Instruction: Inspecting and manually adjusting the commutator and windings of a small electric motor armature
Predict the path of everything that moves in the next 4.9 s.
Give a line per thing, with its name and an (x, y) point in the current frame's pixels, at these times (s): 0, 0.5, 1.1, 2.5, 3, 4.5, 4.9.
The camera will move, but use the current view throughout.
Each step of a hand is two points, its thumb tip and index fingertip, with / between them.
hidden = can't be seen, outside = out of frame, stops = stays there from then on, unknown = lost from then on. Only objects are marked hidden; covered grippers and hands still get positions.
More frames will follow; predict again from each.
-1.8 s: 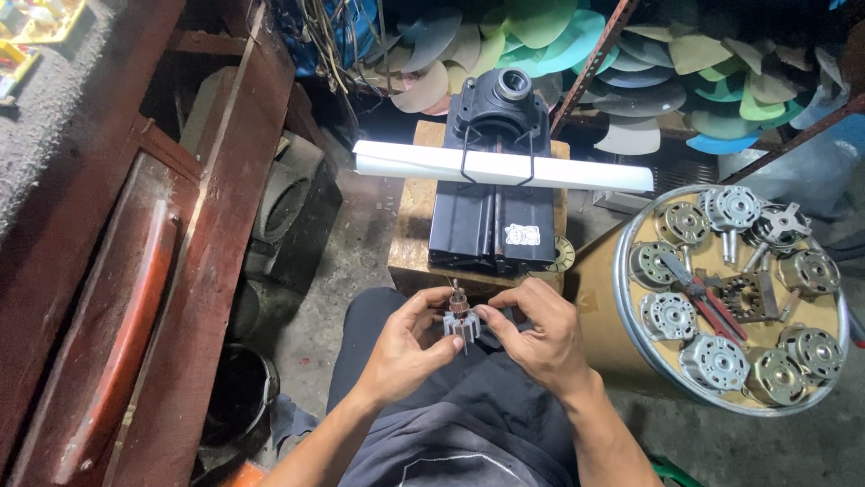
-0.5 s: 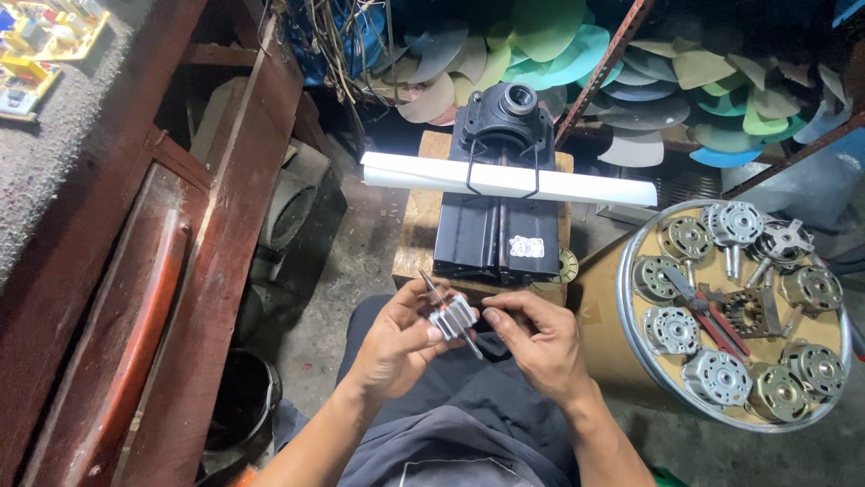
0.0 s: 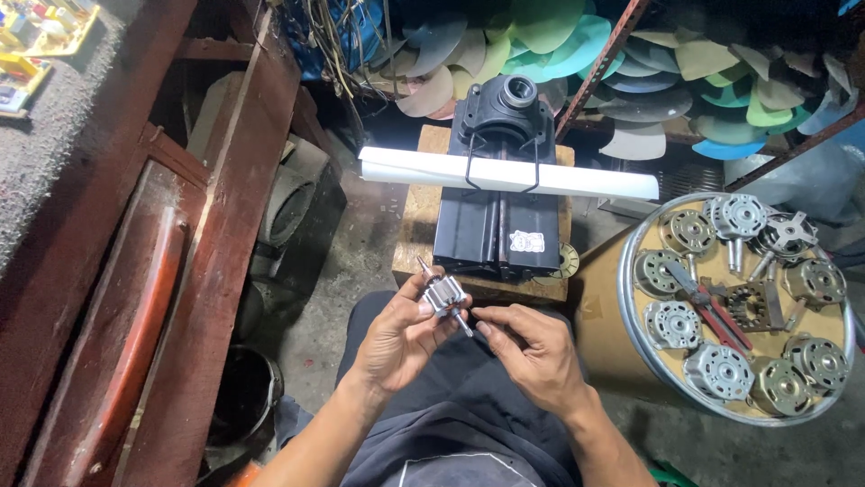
small motor armature: (443, 295) (447, 296) (451, 305) (467, 322) (462, 325) (445, 310) (449, 312)
left hand: (433, 309)/(440, 275) (445, 303)/(432, 280) (461, 313)/(445, 289) (457, 340)/(462, 300) (452, 343)/(459, 304) (457, 313)/(443, 292) (459, 318)/(447, 294)
right hand: (482, 330)/(475, 316) (474, 328)/(469, 319) (479, 304)/(477, 304) (488, 306)/(499, 313) (487, 305)/(500, 313) (467, 323)/(469, 319) (475, 310)/(477, 308)

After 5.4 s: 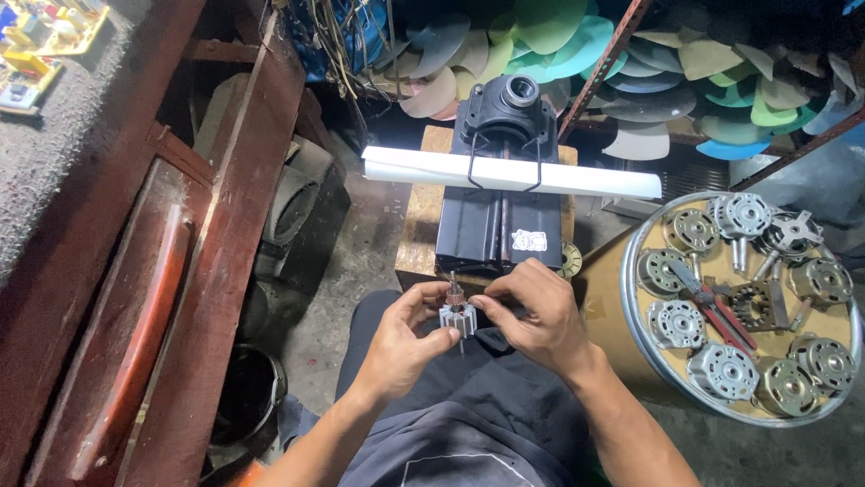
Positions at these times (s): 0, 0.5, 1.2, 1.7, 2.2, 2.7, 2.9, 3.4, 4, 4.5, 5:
small motor armature: (457, 315) (460, 319) (443, 309) (434, 289) (442, 298) (447, 306) (449, 307) (454, 312) (456, 320) (451, 320) (433, 287)
left hand: (457, 332)/(456, 292) (449, 337)/(452, 298) (431, 325)/(433, 285) (422, 302)/(426, 272) (442, 302)/(432, 284) (454, 306)/(445, 287) (454, 307)/(446, 287) (458, 332)/(455, 290) (445, 338)/(449, 297) (440, 334)/(445, 291) (419, 305)/(430, 267)
right hand: (474, 299)/(489, 297) (483, 294)/(501, 302) (481, 309)/(497, 321) (473, 321)/(486, 325) (465, 321)/(475, 323) (472, 300)/(472, 299) (472, 300)/(475, 299) (473, 292)/(484, 294) (482, 292)/(498, 300) (482, 292)/(497, 303) (477, 313)/(487, 319)

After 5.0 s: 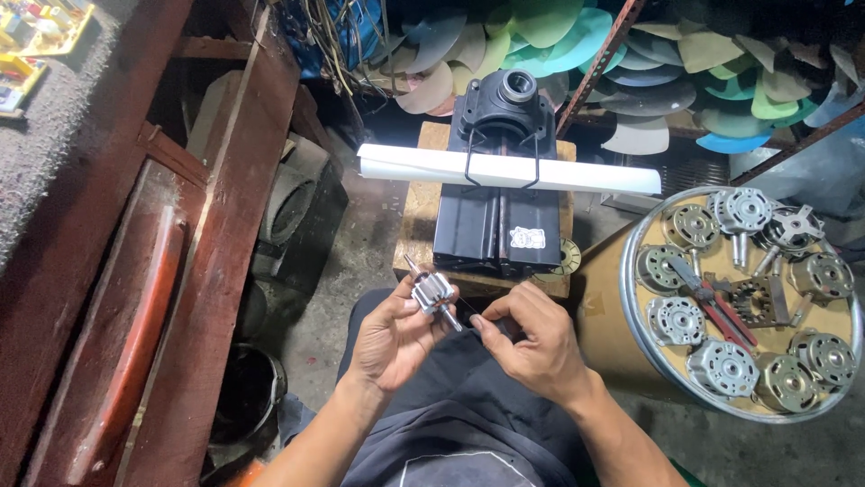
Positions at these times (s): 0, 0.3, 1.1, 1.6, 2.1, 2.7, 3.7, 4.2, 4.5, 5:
small motor armature: (431, 291) (430, 286) (445, 306) (447, 308) (451, 316) (459, 323) (428, 287) (439, 294) (445, 302) (449, 308)
left hand: (417, 309)/(429, 271) (418, 299)/(423, 268) (452, 309)/(442, 286) (452, 310)/(446, 287) (460, 331)/(452, 290) (446, 339)/(451, 302) (413, 304)/(424, 268) (431, 296)/(427, 275) (450, 304)/(439, 284) (453, 308)/(446, 287)
right hand: (475, 317)/(485, 323) (474, 330)/(482, 331) (470, 307)/(470, 307) (473, 307)/(475, 306) (470, 301)/(477, 302) (487, 296)/(501, 305) (478, 325)/(491, 330) (471, 331)/(478, 329) (473, 313)/(473, 312) (477, 305)/(477, 300)

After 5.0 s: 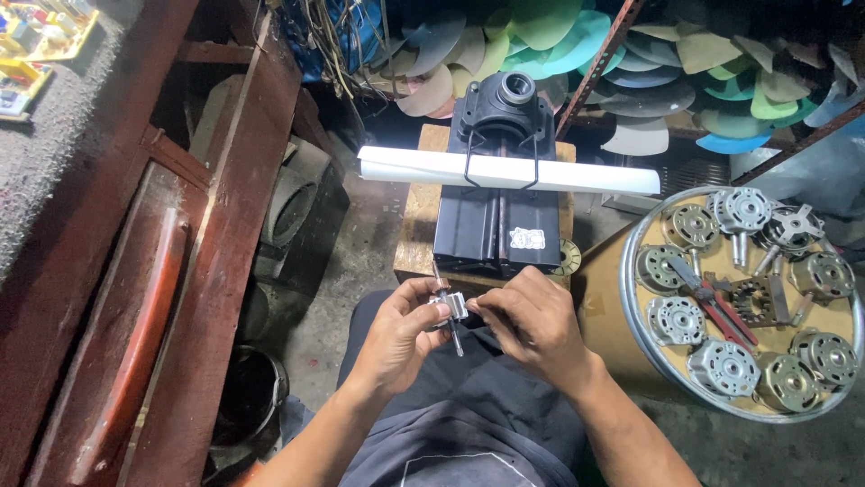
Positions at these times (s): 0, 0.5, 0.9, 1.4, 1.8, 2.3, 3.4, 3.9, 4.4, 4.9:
small motor armature: (449, 307) (453, 313) (460, 316) (461, 322) (450, 316) (435, 289) (449, 307) (451, 309) (456, 314) (463, 321)
left hand: (453, 308)/(446, 287) (462, 325)/(453, 290) (456, 334)/(458, 291) (447, 339)/(454, 302) (436, 327)/(442, 288) (419, 303)/(430, 269) (454, 308)/(446, 288) (455, 308)/(451, 291) (460, 327)/(457, 292) (450, 334)/(461, 298)
right hand: (476, 304)/(477, 299) (474, 300)/(477, 300) (482, 296)/(494, 301) (486, 297)/(502, 307) (483, 305)/(494, 309) (479, 327)/(481, 327) (475, 304)/(471, 303) (477, 303)/(473, 301) (477, 300)/(481, 297) (489, 296)/(496, 298)

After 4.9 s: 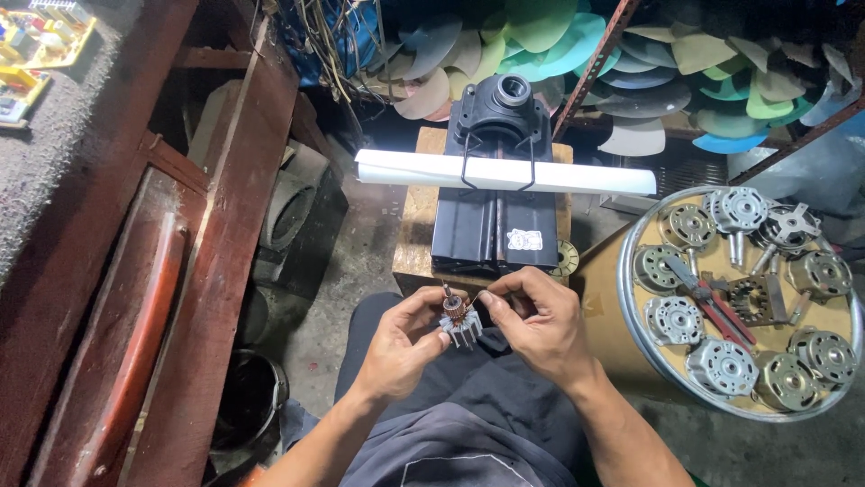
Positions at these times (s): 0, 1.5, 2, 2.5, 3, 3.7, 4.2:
small motor armature: (459, 322) (440, 297) (445, 307) (451, 314) (459, 320) (452, 322) (452, 326)
left hand: (447, 336)/(458, 299) (434, 301)/(426, 279) (451, 306)/(445, 288) (460, 322)/(452, 289) (451, 334)/(455, 294) (439, 334)/(446, 294) (438, 336)/(444, 298)
right hand: (485, 297)/(492, 299) (471, 323)/(467, 317) (468, 312)/(465, 312) (471, 303)/(472, 302) (480, 297)/(488, 299) (481, 304)/(491, 312) (487, 301)/(496, 307)

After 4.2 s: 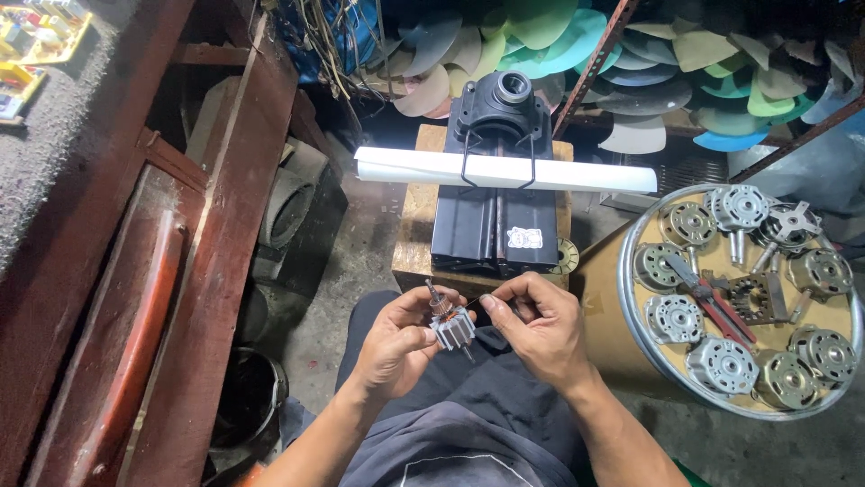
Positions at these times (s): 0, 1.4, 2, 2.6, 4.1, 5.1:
small motor armature: (451, 326) (450, 325) (441, 313) (439, 297) (446, 310) (456, 320)
thin copper wire: (473, 302) (474, 302) (470, 306) (466, 320) hidden hidden
left hand: (438, 336)/(443, 298) (436, 335)/(445, 297) (424, 327)/(439, 283) (422, 305)/(438, 271) (451, 310)/(449, 292) (446, 336)/(455, 299)
right hand: (487, 301)/(496, 306) (492, 301)/(501, 306) (486, 314)/(490, 314) (475, 330)/(469, 319) (469, 301)/(469, 300) (484, 295)/(493, 301)

